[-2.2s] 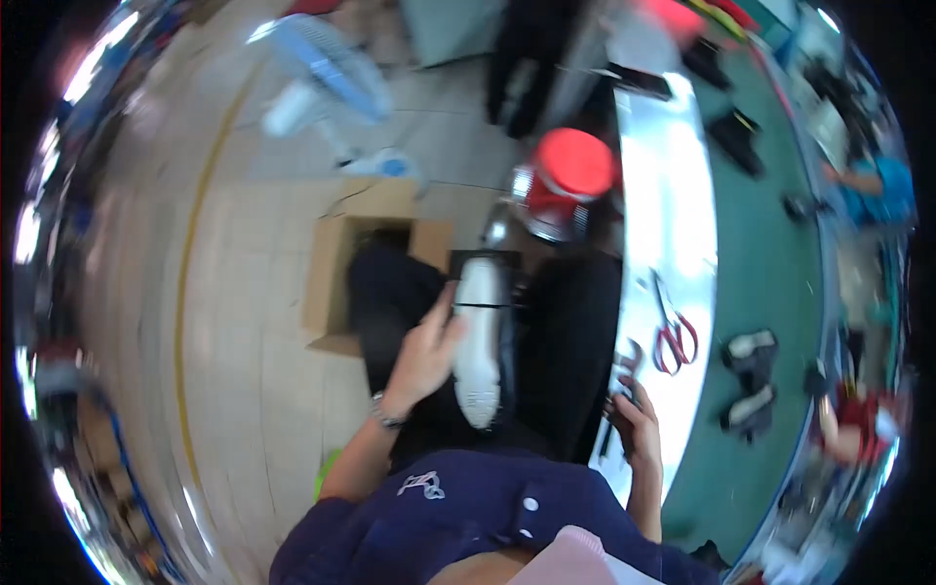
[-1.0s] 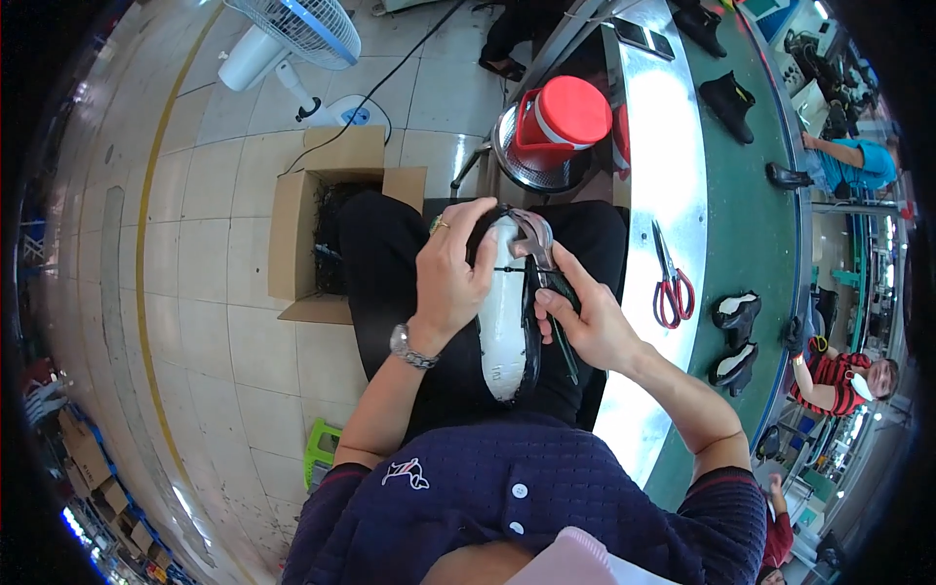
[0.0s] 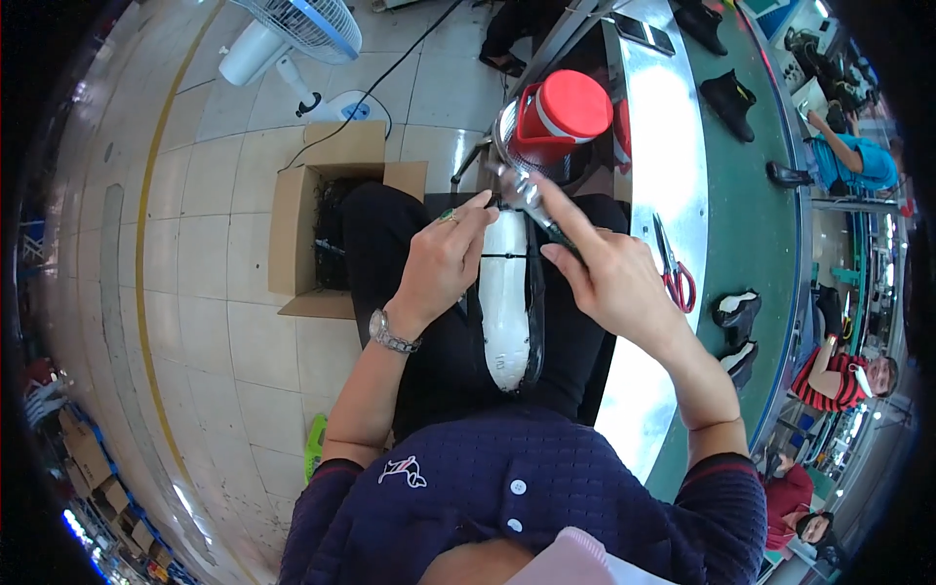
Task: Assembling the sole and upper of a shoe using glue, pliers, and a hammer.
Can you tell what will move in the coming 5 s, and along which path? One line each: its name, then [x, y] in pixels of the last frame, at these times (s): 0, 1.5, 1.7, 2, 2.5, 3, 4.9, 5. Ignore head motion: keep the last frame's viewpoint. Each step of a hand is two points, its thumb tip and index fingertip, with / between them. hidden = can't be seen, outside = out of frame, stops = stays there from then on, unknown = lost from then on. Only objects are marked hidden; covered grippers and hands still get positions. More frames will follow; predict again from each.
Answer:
black ankle boot with white insole: [507, 297] [512, 268] [512, 265] [525, 265] [513, 282] [520, 290] [532, 280] [546, 242]
green-handled lasting pliers: [541, 215] hidden hidden hidden [681, 232] [681, 232] hidden hidden
red-handled scissors: [673, 269] hidden hidden hidden [609, 317] [567, 340] hidden hidden
left hand: [479, 228]/[487, 217] [517, 180]/[524, 169] [518, 177]/[525, 167] [527, 178]/[530, 164] [504, 282]/[471, 245] [510, 291]/[484, 254] [574, 276]/[586, 237] [600, 270]/[600, 235]
right hand: [557, 256]/[545, 180] [671, 258]/[681, 252] [667, 271]/[679, 267] [668, 283]/[673, 270] [646, 358]/[590, 350] [576, 345]/[564, 382] [673, 219]/[691, 207] [670, 214]/[686, 205]

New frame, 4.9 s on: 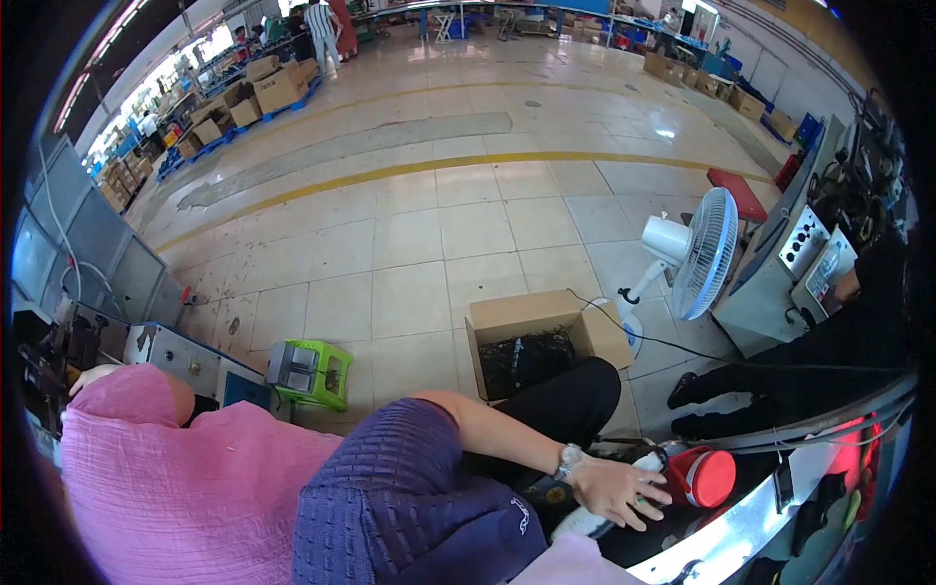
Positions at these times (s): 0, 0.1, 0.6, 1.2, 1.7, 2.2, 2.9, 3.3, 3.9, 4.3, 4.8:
black ankle boot with white insole: [607, 505] [628, 504] [663, 516] [650, 511] [643, 512] [646, 509] [650, 509] [651, 505] [653, 511] [646, 509] [663, 513]
green-handled lasting pliers: hidden hidden outside [647, 564] [642, 562] [679, 555] [663, 542] [664, 534] [637, 543] [654, 544] [665, 520]
left hand: [624, 527]/[651, 520] [626, 546]/[647, 535] [681, 516]/[677, 506] [625, 535]/[688, 501] [617, 531]/[665, 520] [626, 528]/[666, 515] [630, 527]/[669, 512] [631, 527]/[668, 509] [660, 499]/[685, 483] [621, 502]/[664, 496] [641, 503]/[665, 495]
right hand: outside outside outside [645, 566]/[671, 544] [631, 576]/[663, 557] [669, 554]/[699, 544] [659, 548]/[694, 534] [655, 545]/[693, 526] [635, 542]/[644, 524] [645, 554]/[677, 530] [654, 536]/[694, 509]

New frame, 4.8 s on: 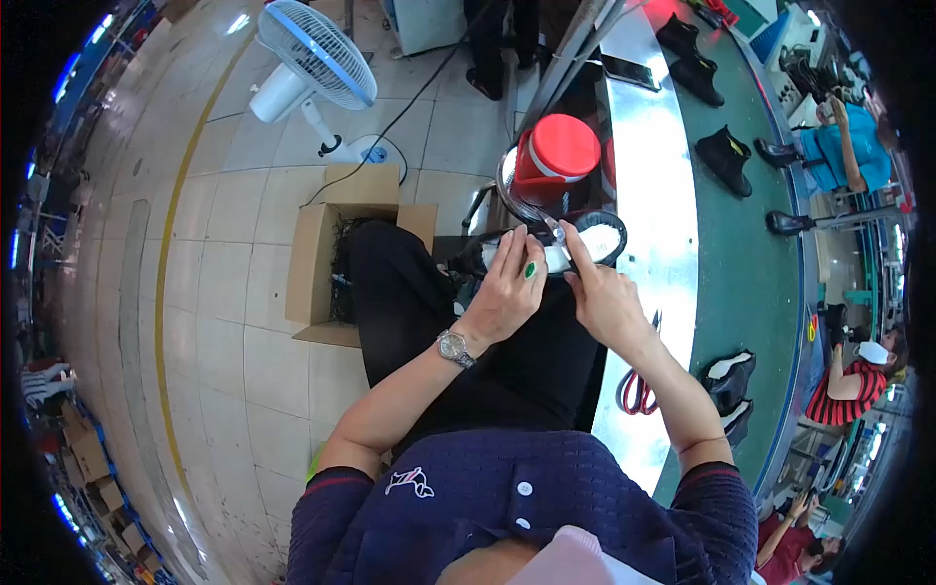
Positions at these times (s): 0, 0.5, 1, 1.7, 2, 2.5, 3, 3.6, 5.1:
black ankle boot with white insole: [553, 252] [554, 246] [565, 237] [533, 256] [542, 262] [526, 277] [459, 317] [471, 327] [480, 340]
green-handled lasting pliers: [565, 246] [572, 243] [570, 248] [542, 243] [520, 245] [574, 242] [534, 341] [491, 337] [467, 294]
left hand: [525, 272]/[530, 243] [534, 255]/[523, 243] [538, 257]/[523, 239] [510, 284]/[507, 251] [511, 296]/[490, 240] [497, 305]/[471, 221] [444, 323]/[428, 308] [439, 333]/[436, 338] [470, 309]/[463, 279]
right hand: [575, 275]/[569, 218] [565, 267]/[560, 215] [554, 265]/[561, 206] [552, 275]/[550, 217] [540, 286]/[544, 226] [581, 271]/[578, 222] [539, 367]/[528, 320] [518, 365]/[494, 322] [512, 319]/[460, 282]

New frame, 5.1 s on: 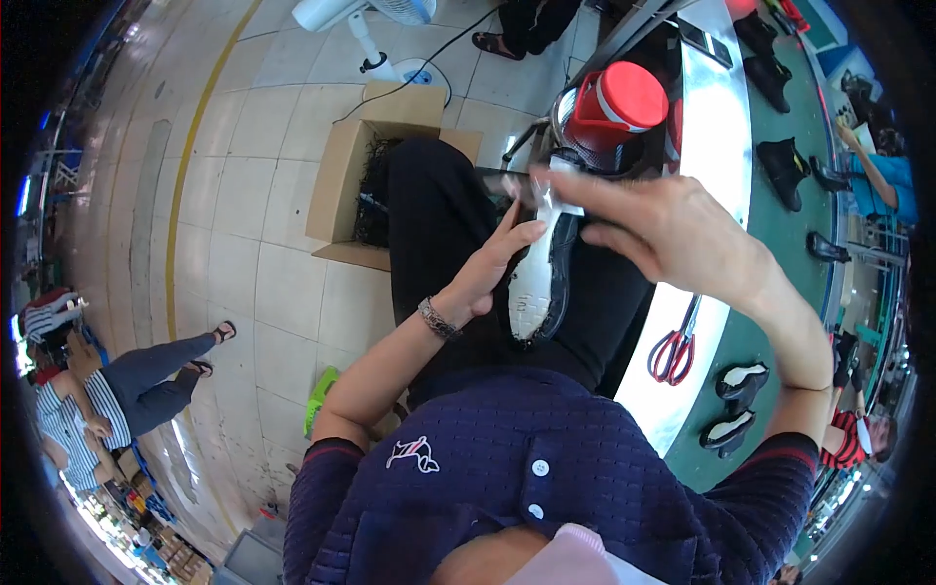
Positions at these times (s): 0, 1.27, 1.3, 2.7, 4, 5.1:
black ankle boot with white insole: [538, 263] [538, 257] [540, 258] [538, 245] [544, 229] [544, 206]
green-handled lasting pliers: [553, 202] [542, 237] [540, 239] [520, 271] [519, 288] [698, 243]
left hand: [539, 225]/[527, 197] [542, 278]/[538, 211] [542, 278]/[539, 211] [543, 287]/[521, 214] [548, 322]/[547, 292] [554, 292]/[513, 162]
right hand: [594, 239]/[549, 186] [574, 270]/[537, 205] [572, 271]/[537, 207] [562, 281]/[512, 237] [575, 302]/[509, 277] [691, 257]/[706, 237]

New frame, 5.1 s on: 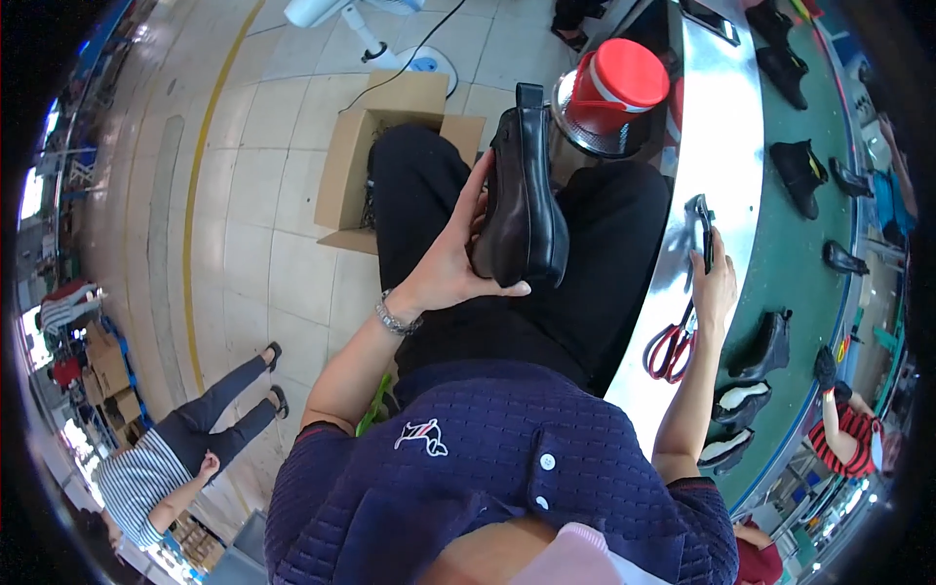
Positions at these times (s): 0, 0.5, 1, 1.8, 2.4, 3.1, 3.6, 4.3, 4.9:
black ankle boot with white insole: [521, 202] [520, 255] [526, 286] [517, 282] [577, 213] [818, 278] [760, 378] stops
left hand: [527, 294]/[485, 156] [505, 332]/[487, 207] [551, 282]/[534, 224] [507, 380]/[531, 197] [554, 334]/[607, 315] [673, 512]/[766, 408] unknown
right hand: [698, 252]/[715, 231] [554, 302]/[567, 201] [515, 337]/[538, 245] [589, 213]/[591, 178] [614, 177]/[631, 119] [849, 302]/[853, 321] [792, 202]/[798, 201] [372, 248]/[411, 221] [240, 387]/[217, 386]

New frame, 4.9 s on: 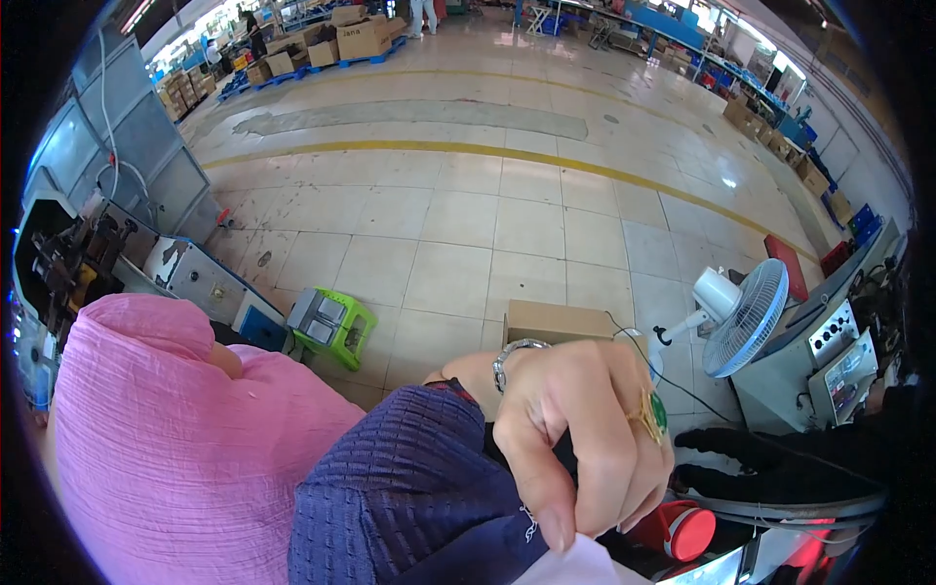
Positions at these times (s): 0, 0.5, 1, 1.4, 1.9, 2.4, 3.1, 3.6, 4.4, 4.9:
green-handled lasting pliers: outside outside outside outside outside [631, 548] [641, 547] [675, 530] [678, 527] outside
black ankle boot with white insole: hidden outside [624, 517] [633, 504] [604, 517] [618, 525] [616, 529] [612, 527] [619, 527] [613, 522]
left hand: [543, 566]/[578, 541] [603, 573]/[703, 559] [565, 536]/[638, 488] [580, 528]/[641, 475] [627, 518]/[623, 499] [632, 513]/[651, 494] [623, 500]/[649, 506] [619, 502]/[649, 506] [640, 497]/[658, 497] [641, 494]/[657, 487]
right hand: [614, 399]/[656, 411] outside [652, 566]/[674, 557] outside outside [635, 549]/[639, 535] [626, 563]/[651, 543] [647, 546]/[697, 528] [639, 536]/[687, 523] outside

